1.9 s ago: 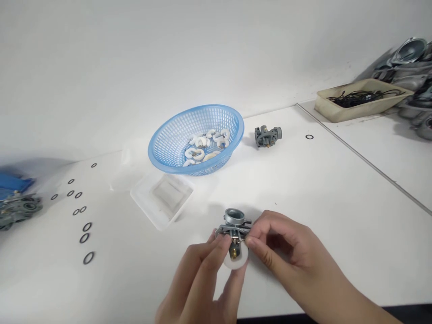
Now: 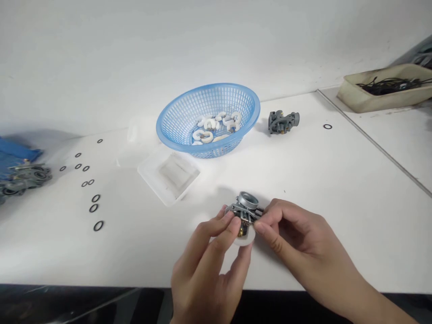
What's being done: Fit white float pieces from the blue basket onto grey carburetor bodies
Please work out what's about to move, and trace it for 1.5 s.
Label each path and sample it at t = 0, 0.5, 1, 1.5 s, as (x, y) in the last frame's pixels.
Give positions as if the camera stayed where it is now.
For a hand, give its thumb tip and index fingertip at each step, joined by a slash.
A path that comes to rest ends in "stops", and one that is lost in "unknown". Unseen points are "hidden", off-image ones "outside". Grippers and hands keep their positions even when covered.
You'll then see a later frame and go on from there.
left hand: (265, 244)/(256, 223) (233, 237)/(244, 224) (231, 237)/(243, 227) (232, 226)/(236, 220)
right hand: (255, 221)/(262, 240) (258, 221)/(251, 225) (255, 218)/(255, 231) (254, 216)/(255, 231)

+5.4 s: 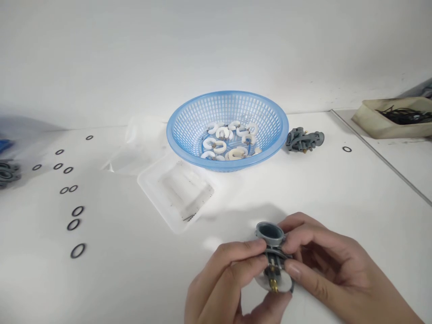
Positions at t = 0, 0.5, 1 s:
right hand: (282, 257)/(283, 256) (282, 257)/(285, 259) (293, 260)/(287, 257)

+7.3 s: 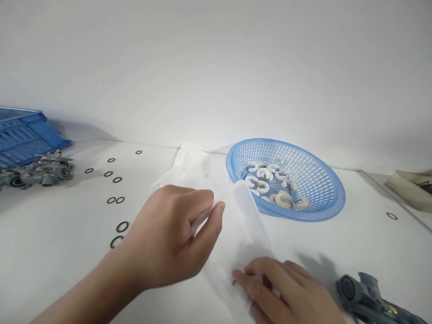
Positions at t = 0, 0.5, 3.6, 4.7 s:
grey carburetor body: (51, 169) (51, 169) (42, 175) (61, 185)
translucent plastic tray: (238, 243) (249, 242) (217, 249) (217, 249)
left hand: (216, 205)/(179, 225) (221, 233)/(191, 261) (64, 177)/(42, 176) (260, 170)/(256, 162)
right hand: (260, 281)/(236, 273) (247, 281)/(247, 280) unknown

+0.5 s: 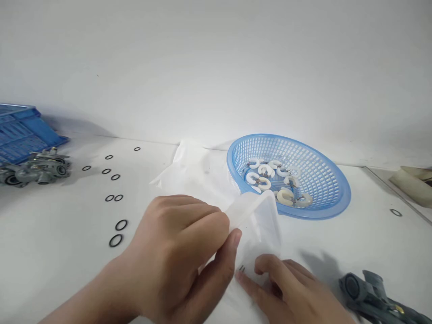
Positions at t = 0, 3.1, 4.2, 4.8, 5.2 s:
grey carburetor body: (47, 167) (39, 172) (59, 183) stops
grey carburetor body: (375, 301) (375, 301) (375, 301) (375, 301) (391, 316)
white horseshoe-shaped float: hidden hidden hidden (271, 169) outside
translucent plastic tray: (251, 241) (218, 247) stops
left hand: (223, 233)/(191, 264) (62, 175)/(39, 173) (263, 167)/(259, 158) (280, 175)/(273, 168) outside/(404, 320)

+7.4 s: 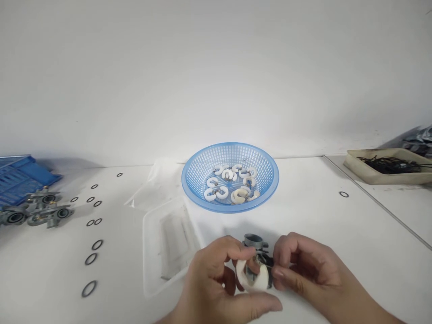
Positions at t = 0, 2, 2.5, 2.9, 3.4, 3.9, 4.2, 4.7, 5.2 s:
white horseshoe-shaped float: (252, 276) hidden hidden hidden (273, 310) (259, 278) (258, 277) (257, 277) (252, 275)
small metal hinge pin: hidden (280, 307) (281, 302) (282, 298) (283, 292) (274, 270) (269, 259) (268, 261) (266, 262)
right hand: (270, 265)/(285, 274) outside/(272, 310) unknown

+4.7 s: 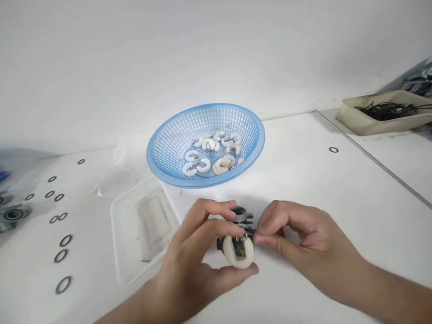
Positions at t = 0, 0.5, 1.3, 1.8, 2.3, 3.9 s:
white horseshoe-shaped float: (238, 251) (234, 250) (234, 247) (234, 247) (234, 251) (246, 255)
left hand: (249, 261)/(241, 238) (239, 253)/(238, 238) (247, 265)/(235, 239) (249, 269)/(238, 236) (254, 278)/(238, 237) (240, 253)/(240, 251)
right hand: (253, 234)/(266, 244) (263, 231)/(260, 249) (274, 244)/(269, 263) (260, 228)/(260, 244) (260, 231)/(262, 244) (259, 236)/(255, 239)

